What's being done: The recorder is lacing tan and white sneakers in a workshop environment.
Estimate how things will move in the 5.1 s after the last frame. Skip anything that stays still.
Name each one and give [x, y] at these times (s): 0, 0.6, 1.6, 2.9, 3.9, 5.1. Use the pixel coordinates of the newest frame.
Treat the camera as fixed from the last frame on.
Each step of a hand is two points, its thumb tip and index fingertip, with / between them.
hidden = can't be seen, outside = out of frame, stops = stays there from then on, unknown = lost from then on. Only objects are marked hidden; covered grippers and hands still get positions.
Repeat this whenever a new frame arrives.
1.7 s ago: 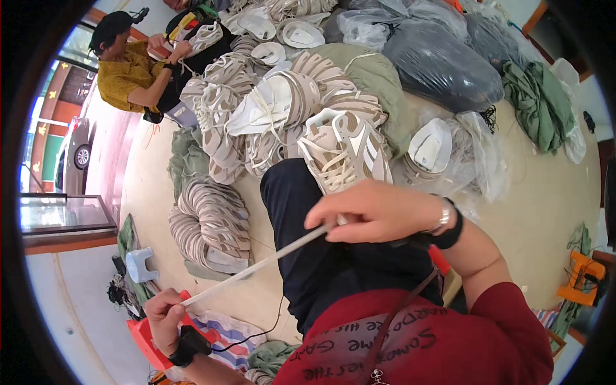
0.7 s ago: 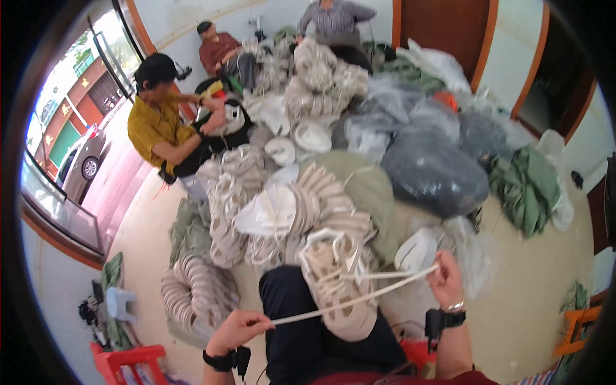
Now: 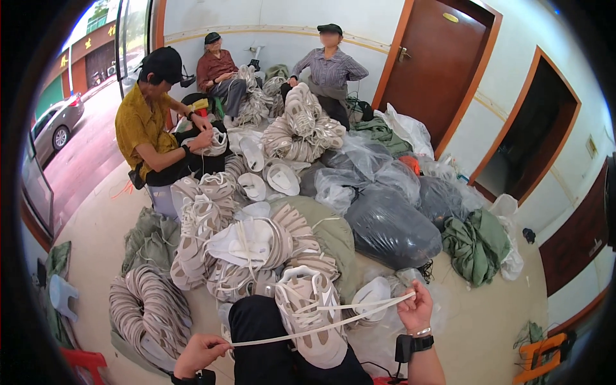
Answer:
flat cream shoelace: [346, 321] [315, 313] [308, 305] [295, 302] [260, 315] [246, 320]
left hand: [228, 346]/[230, 349] [317, 363]/[317, 357] [296, 306]/[294, 301] [265, 297]/[261, 290] [123, 330]/[122, 329] [93, 322]/[95, 318]
right hand: [421, 283]/[415, 282] [324, 352]/[320, 340] [318, 310]/[319, 308] [314, 308]/[313, 299] [324, 312]/[318, 303] [302, 316]/[294, 307]

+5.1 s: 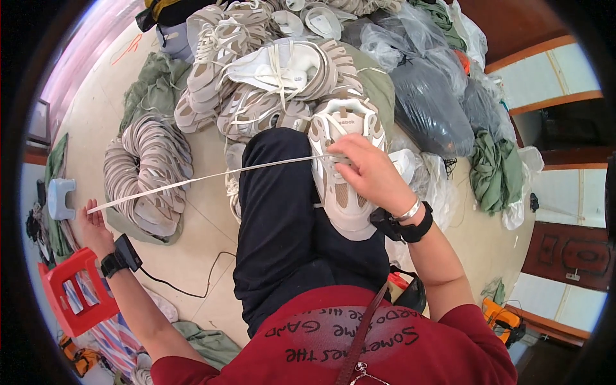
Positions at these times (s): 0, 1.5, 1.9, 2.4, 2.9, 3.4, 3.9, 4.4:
flat cream shoelace: [260, 167] [330, 159] [330, 162] [331, 160] [324, 166] [323, 167] [366, 150] [381, 150]
left hand: [81, 211]/[84, 204] [313, 157]/[312, 157] [317, 161]/[311, 160] [321, 153]/[316, 152] [312, 155]/[320, 135] [311, 160]/[316, 140] [314, 158]/[323, 138] [320, 163]/[325, 155]
right hand: [340, 166]/[333, 153] [345, 156]/[340, 153] [348, 155]/[341, 144] [343, 154]/[334, 146] [339, 154]/[329, 151] [326, 153]/[327, 153] [456, 157]/[449, 152] [483, 163]/[482, 153]

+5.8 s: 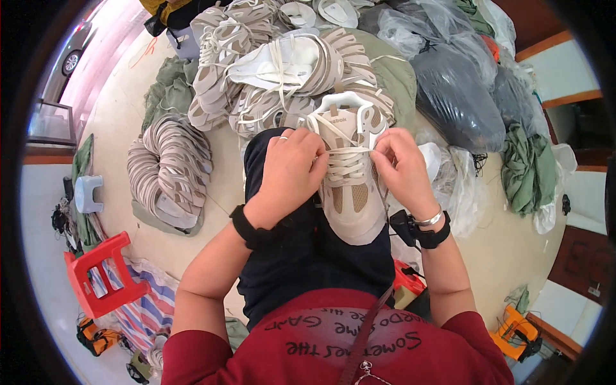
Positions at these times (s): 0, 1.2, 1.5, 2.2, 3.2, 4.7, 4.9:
tan and white sneaker upper: [350, 169] [352, 168] [352, 169] [350, 175] [344, 182] [346, 168] [345, 170]
flat cream shoelace: [348, 152] [378, 143] [382, 141] [399, 157] [338, 183] [312, 144] [312, 148]
left hand: [325, 159]/[317, 153] [303, 155]/[308, 135] [308, 143]/[322, 116] [339, 146]/[350, 128] [317, 191]/[320, 183] [301, 162]/[306, 160] [297, 160]/[304, 161]
right hand: [376, 155]/[383, 149] [482, 141]/[482, 143] [485, 145]/[485, 146] [544, 182]/[549, 167] [356, 174]/[350, 188] [343, 131]/[350, 125] [365, 105]/[366, 89]

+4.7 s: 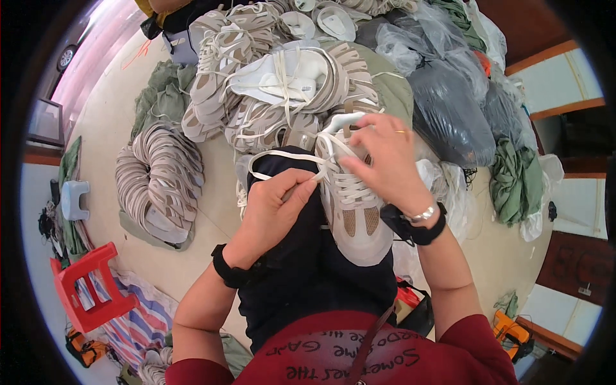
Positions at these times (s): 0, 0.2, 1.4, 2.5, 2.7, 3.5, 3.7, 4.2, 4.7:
tan and white sneaker upper: [356, 191] [356, 192] [360, 178] [355, 190] stops
flat cream shoelace: [322, 166] [323, 169] [337, 177] [342, 173] [344, 174] [348, 172] [346, 174] [351, 170] [378, 168]
left hand: [313, 184]/[316, 181] [309, 182]/[314, 182] [341, 194]/[340, 190] [335, 166]/[330, 164] [341, 165]/[336, 163] [346, 166]/[341, 161] [340, 166]/[331, 164] [343, 156]/[333, 160] [253, 141]/[250, 127]
right hand: [354, 153]/[361, 147] [377, 127]/[380, 111] [356, 192]/[348, 175] [386, 172]/[362, 165] [386, 176]/[363, 167] [381, 180]/[361, 169] [375, 180]/[366, 162] [367, 165]/[372, 161] [508, 235]/[512, 222]

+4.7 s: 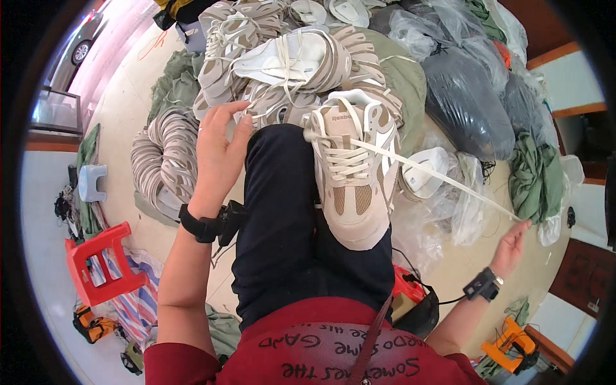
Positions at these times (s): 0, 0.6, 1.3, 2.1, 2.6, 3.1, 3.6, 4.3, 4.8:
flat cream shoelace: [390, 155] [358, 153] [340, 137] [341, 135] [308, 151] [340, 142] [356, 145] [353, 165] [365, 156]
left hand: [247, 118]/[245, 106] [337, 106]/[355, 98] [254, 119]/[249, 119] [321, 123]/[305, 134] [294, 153]/[284, 168] [218, 156]/[219, 173] [236, 156]/[237, 171] [347, 219]/[346, 215] [302, 172]/[307, 157]
right hand: [523, 235]/[528, 221] [463, 223]/[463, 217] [402, 154]/[395, 139] [358, 123]/[349, 112] [321, 145]/[306, 134] [473, 136]/[450, 109] [502, 153]/[491, 129] [352, 218]/[360, 209] [370, 201]/[371, 198]

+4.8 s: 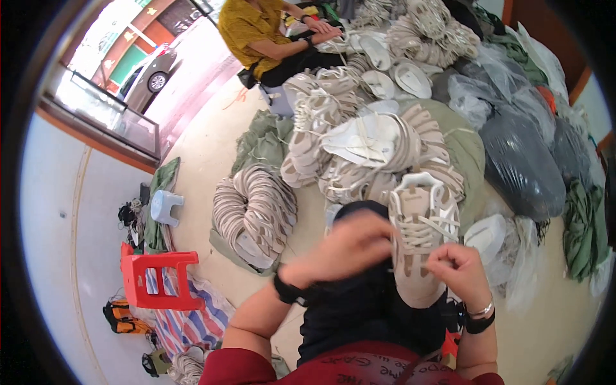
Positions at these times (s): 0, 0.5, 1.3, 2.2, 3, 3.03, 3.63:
flat cream shoelace: [428, 229] [433, 228] [442, 227] [420, 226] [419, 225] [419, 225] [405, 214]
left hand: [379, 242]/[383, 230] [245, 134]/[249, 133] [407, 259]/[418, 243] [403, 216]/[400, 210] [406, 217]/[406, 209] [408, 216]/[408, 208] [292, 210]/[292, 203]
right hand: [430, 266]/[431, 264] [481, 240]/[481, 242] [496, 223]/[495, 223] [434, 212]/[436, 212] [424, 211]/[425, 209] [424, 211]/[425, 209] [448, 243]/[452, 236]

